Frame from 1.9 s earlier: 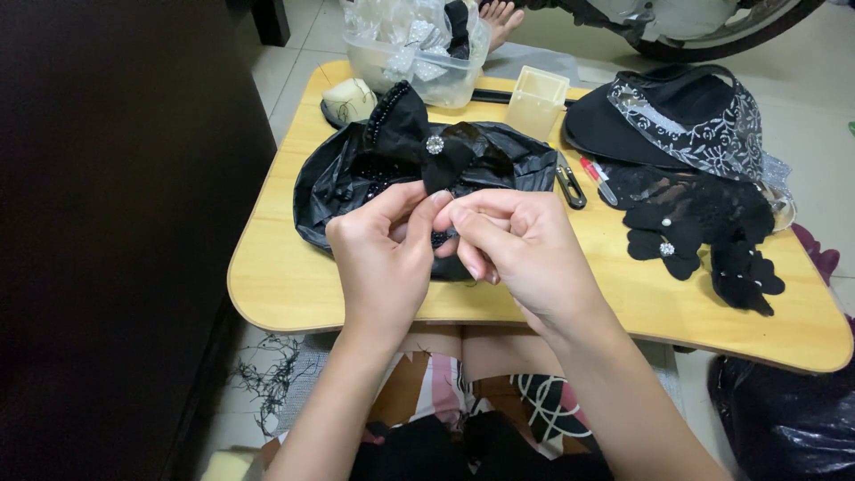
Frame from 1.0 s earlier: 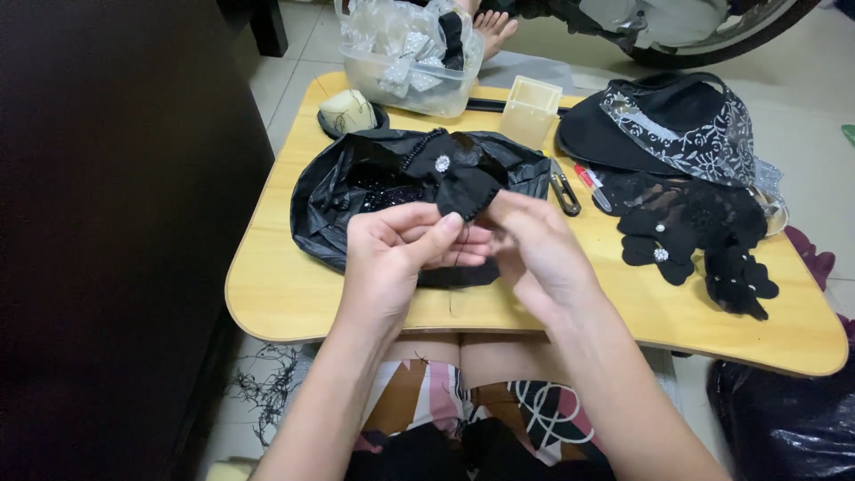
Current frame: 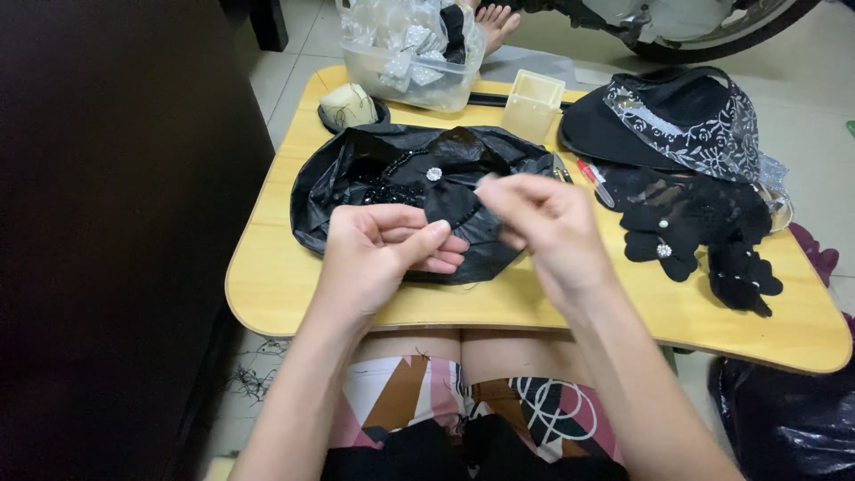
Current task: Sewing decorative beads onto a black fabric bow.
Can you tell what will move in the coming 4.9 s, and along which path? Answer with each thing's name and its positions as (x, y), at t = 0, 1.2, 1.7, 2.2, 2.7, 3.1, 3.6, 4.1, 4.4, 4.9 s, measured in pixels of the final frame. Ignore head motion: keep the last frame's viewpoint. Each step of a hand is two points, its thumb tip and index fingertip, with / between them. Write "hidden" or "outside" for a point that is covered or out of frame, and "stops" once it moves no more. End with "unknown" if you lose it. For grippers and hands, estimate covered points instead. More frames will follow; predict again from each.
black fabric bow with rhinestone: (441, 187) (454, 217) (451, 213) (448, 208) (449, 207) (450, 209) (453, 209) (457, 208) (457, 203) (445, 218)
sewing needle with black thread: (481, 180) (523, 184) (519, 181) (497, 215) (486, 222) (486, 224) (487, 225) (490, 225) (492, 216) (478, 207)
left hand: (441, 226)/(444, 224) (473, 233)/(481, 236) (477, 233)/(474, 239) (474, 226)/(472, 231) (475, 224)/(473, 232) (478, 228)/(474, 236) (481, 227)/(476, 235) (487, 227)/(481, 230) (487, 222)/(482, 225) (462, 241)/(455, 237)
right hand: (481, 182)/(477, 191) (538, 177)/(521, 181) (535, 175)/(517, 183) (503, 213)/(497, 215) (494, 218)/(490, 215) (493, 218)/(490, 218) (488, 223)/(486, 221) (485, 224)/(488, 218) (489, 222)/(499, 203) (503, 217)/(503, 212)

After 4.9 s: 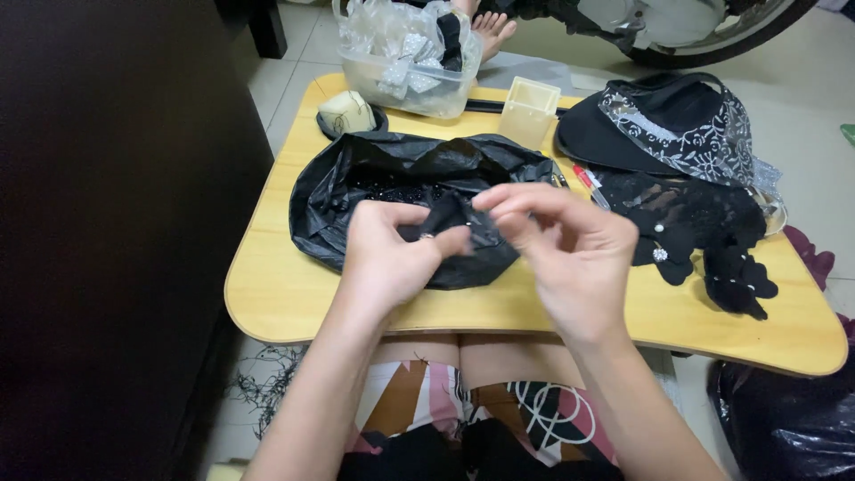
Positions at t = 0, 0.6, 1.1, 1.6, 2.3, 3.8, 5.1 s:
black fabric bow with rhinestone: (442, 220) (388, 207) (405, 211) (406, 211) (411, 210) (427, 224) (429, 250)
sewing needle with black thread: (474, 210) (492, 207) (447, 238) (449, 237) (448, 229) (446, 211) hidden
left hand: (460, 243)/(453, 240) (401, 221)/(398, 225) (420, 223)/(420, 227) (419, 226)/(421, 226) (437, 221)/(434, 226) (449, 230)/(450, 226) (406, 268)/(417, 268)
right hand: (500, 219)/(499, 215) (506, 208)/(496, 210) (464, 246)/(455, 254) (466, 245)/(459, 253) (469, 242)/(454, 238) (453, 211)/(451, 211) (466, 210)/(477, 193)

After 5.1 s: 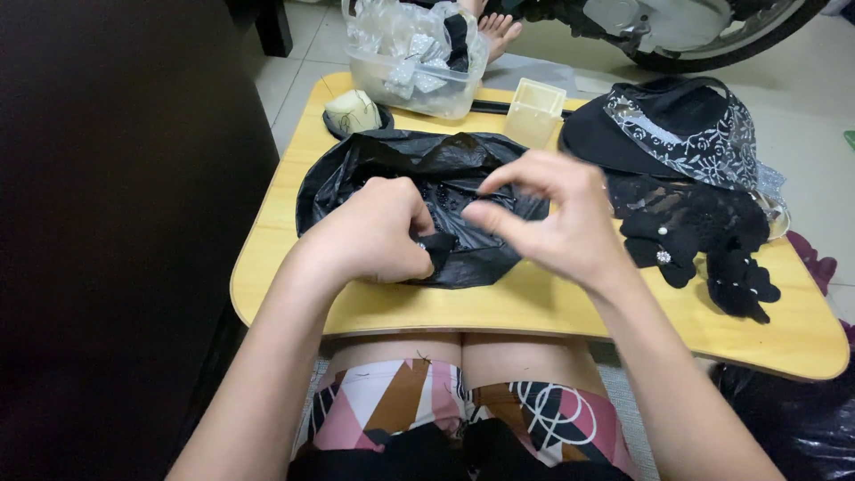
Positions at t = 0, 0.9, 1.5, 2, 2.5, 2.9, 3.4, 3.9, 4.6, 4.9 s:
black fabric bow with rhinestone: (433, 249) (485, 166) (436, 175) (434, 183) (430, 179) (430, 179) (431, 174) (478, 165) (587, 195) (587, 195)
sewing needle with black thread: hidden (525, 170) (537, 182) (532, 182) (520, 185) (529, 181) (539, 180) (590, 174) (673, 190) (711, 188)
left hand: (410, 266)/(421, 267) (497, 224)/(488, 221) (423, 207)/(423, 220) (414, 215)/(415, 223) (408, 211)/(414, 220) (409, 209)/(415, 219) (410, 205)/(413, 217) (457, 194)/(456, 197) (473, 138)/(489, 143) (240, 106)/(261, 90)
right hand: (470, 210)/(482, 193) (510, 178)/(509, 189) (546, 179)/(534, 183) (536, 182)/(526, 191) (524, 190)/(513, 201) (532, 182)/(519, 189) (545, 185)/(533, 193) (597, 180)/(579, 183) (687, 194)/(675, 195) (717, 193)/(720, 193)

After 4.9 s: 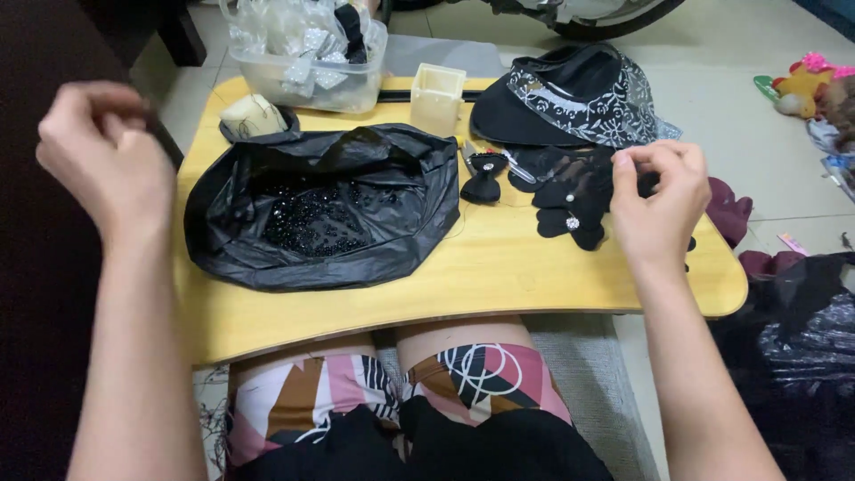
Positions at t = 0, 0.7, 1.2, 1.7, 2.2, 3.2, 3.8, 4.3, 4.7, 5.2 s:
sewing needle with black thread: (615, 156) (631, 190) (630, 191) (591, 145) (365, 165) (348, 230) (348, 232) (337, 236) (350, 226) (349, 228)
left hand: (108, 128)/(131, 107) (192, 177)/(168, 194) (182, 178)/(171, 200) (145, 154)/(144, 143) (296, 171)/(322, 161) (277, 208)/(309, 200) (284, 208)/(310, 202) stops
right hand: (621, 161)/(623, 161) (637, 194)/(634, 194) (638, 193)/(635, 193) (604, 149)/(604, 145) (371, 166)/(365, 174) (367, 232)/(356, 229) (367, 235)/(357, 232) (359, 236)/(341, 237) (364, 231)/(358, 233) (365, 234)/(358, 235)

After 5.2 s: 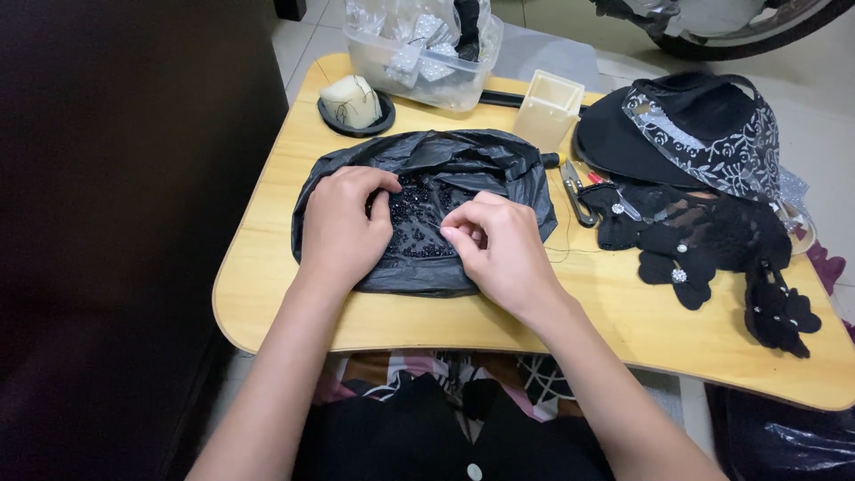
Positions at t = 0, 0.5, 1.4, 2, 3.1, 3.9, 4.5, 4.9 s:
sewing needle with black thread: (437, 226) (437, 228) (432, 238) (433, 240) (412, 234) (450, 219) (465, 224) (453, 234)
right hand: (452, 235)/(445, 235) (455, 235)/(446, 236) (447, 242)/(440, 244) (448, 245)/(441, 246) (440, 240)/(418, 241) (467, 224)/(459, 225) (480, 230)/(474, 226) (470, 238)/(461, 240)

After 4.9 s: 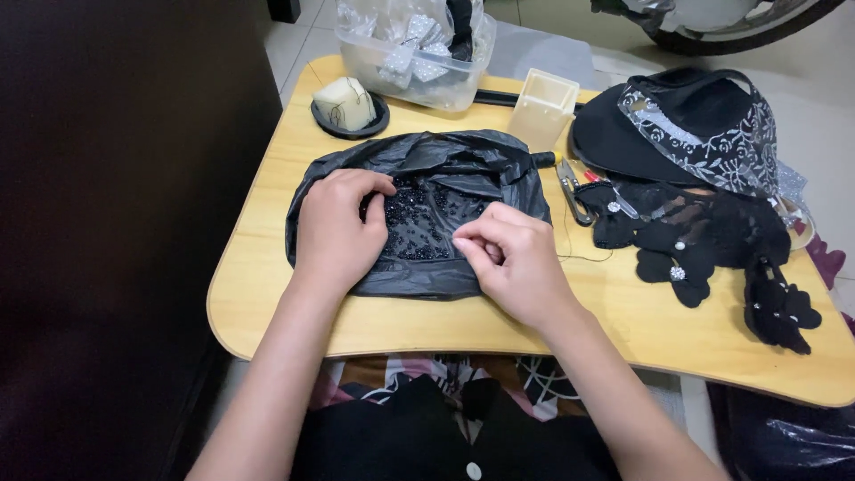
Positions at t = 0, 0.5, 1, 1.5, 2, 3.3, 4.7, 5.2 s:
sewing needle with black thread: (448, 238) (436, 246) (434, 249) (434, 248) (432, 249) (439, 245) (521, 172) (548, 165)
left hand: (373, 199)/(392, 198) (374, 200)/(392, 198) (374, 200)/(392, 199) (374, 200)/(392, 199) (374, 200)/(394, 199) (374, 200)/(393, 197) (519, 179)/(514, 164) (541, 153)/(551, 196)
right hand: (464, 242)/(455, 243) (454, 248)/(443, 248) (452, 251)/(441, 251) (452, 249)/(441, 251) (450, 250)/(439, 250) (457, 247)/(448, 251) (519, 184)/(510, 175) (557, 167)/(538, 179)

